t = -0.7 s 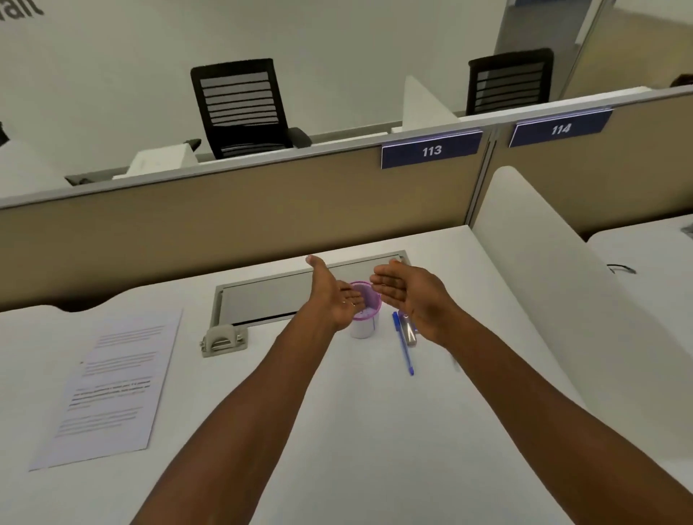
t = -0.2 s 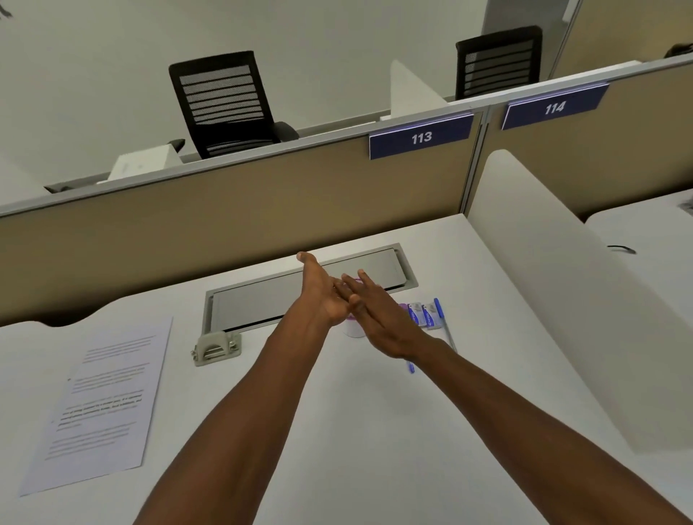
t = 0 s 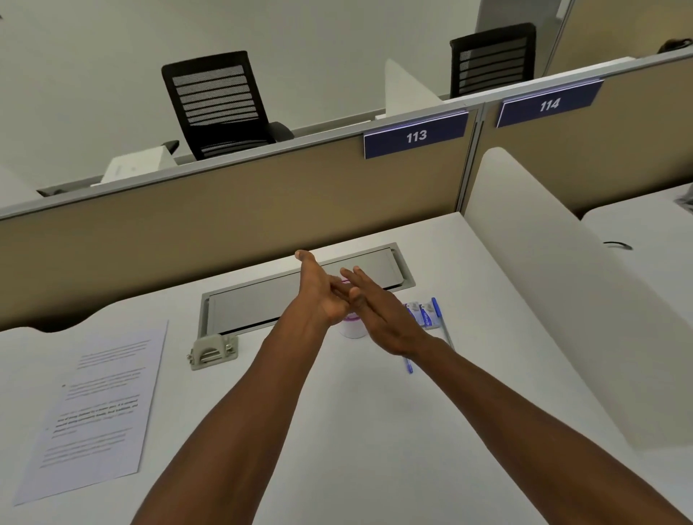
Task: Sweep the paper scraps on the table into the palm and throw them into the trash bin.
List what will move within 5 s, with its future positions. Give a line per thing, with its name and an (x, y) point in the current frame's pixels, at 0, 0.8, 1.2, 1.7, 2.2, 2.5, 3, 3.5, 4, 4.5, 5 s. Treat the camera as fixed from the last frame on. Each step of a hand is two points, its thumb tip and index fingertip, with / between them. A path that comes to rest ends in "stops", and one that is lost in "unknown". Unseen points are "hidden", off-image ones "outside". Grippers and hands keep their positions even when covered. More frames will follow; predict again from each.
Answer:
left hand: (306, 247)/(345, 284) (299, 243)/(343, 261) (297, 244)/(342, 260) (292, 247)/(340, 261) (294, 247)/(343, 262) (309, 247)/(351, 264) (313, 246)/(350, 265) (316, 238)/(344, 262) (306, 271)/(316, 275) (339, 353)/(333, 347) (330, 359)/(334, 356)
right hand: (352, 292)/(345, 273) (357, 301)/(354, 275) (356, 300)/(347, 279) (348, 287)/(345, 276) (348, 286)/(340, 275) (357, 291)/(349, 281) (356, 286)/(349, 276) (342, 280)/(336, 276) (349, 290)/(353, 286) (350, 292)/(356, 287) (360, 294)/(363, 288)

